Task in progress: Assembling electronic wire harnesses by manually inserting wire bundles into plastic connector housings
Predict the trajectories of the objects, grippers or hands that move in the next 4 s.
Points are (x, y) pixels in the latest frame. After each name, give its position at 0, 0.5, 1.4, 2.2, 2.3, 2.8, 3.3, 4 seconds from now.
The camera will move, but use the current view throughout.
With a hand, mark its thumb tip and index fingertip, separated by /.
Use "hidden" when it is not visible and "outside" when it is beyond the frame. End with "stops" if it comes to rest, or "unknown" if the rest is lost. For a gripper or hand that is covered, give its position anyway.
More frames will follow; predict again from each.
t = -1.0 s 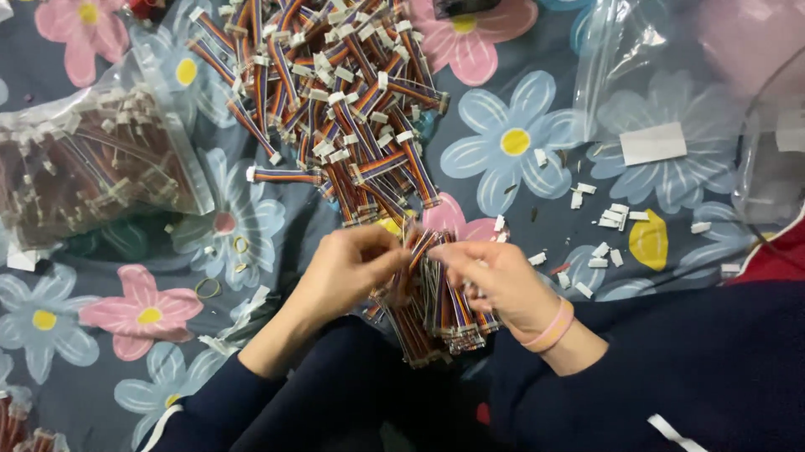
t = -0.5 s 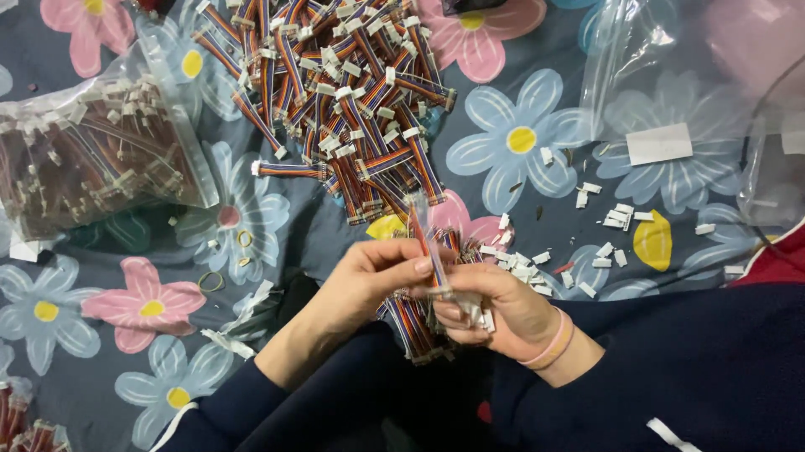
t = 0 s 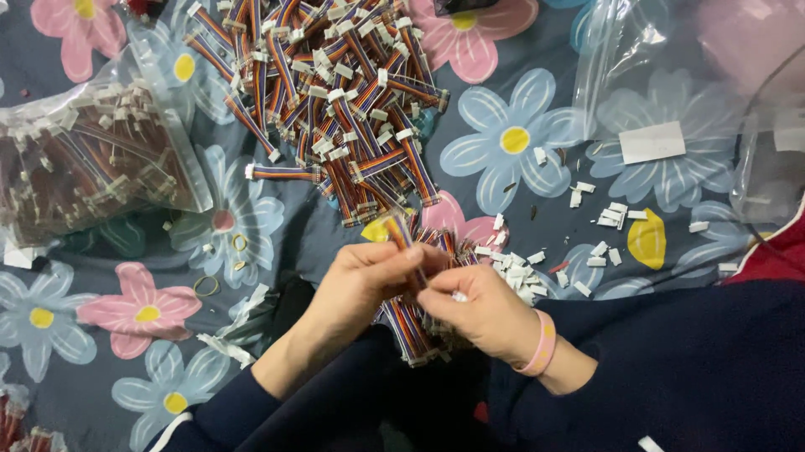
multicolored ribbon wire bundle: (409, 254) (429, 289) (428, 244) (436, 292) (438, 296) (431, 296) stops
handful of white plastic connector housings: (460, 298) (467, 292) (480, 281) (483, 277) stops
single white connector housing: hidden hidden (457, 257) (443, 281) (445, 285) (441, 280) (437, 280) (442, 284)
left hand: (419, 250)/(436, 257) (452, 297)/(449, 318) (428, 249)/(435, 254) (434, 295)/(443, 299) (436, 297)/(445, 300) (431, 302)/(431, 313) (428, 298)/(420, 316) (427, 301)/(415, 324)
right hand: (422, 300)/(418, 310) (432, 259)/(421, 265) (460, 252)/(442, 237) (440, 281)/(429, 274) (442, 280)/(428, 276) (449, 287)/(437, 270) (443, 286)/(434, 272) (443, 284)/(435, 279)

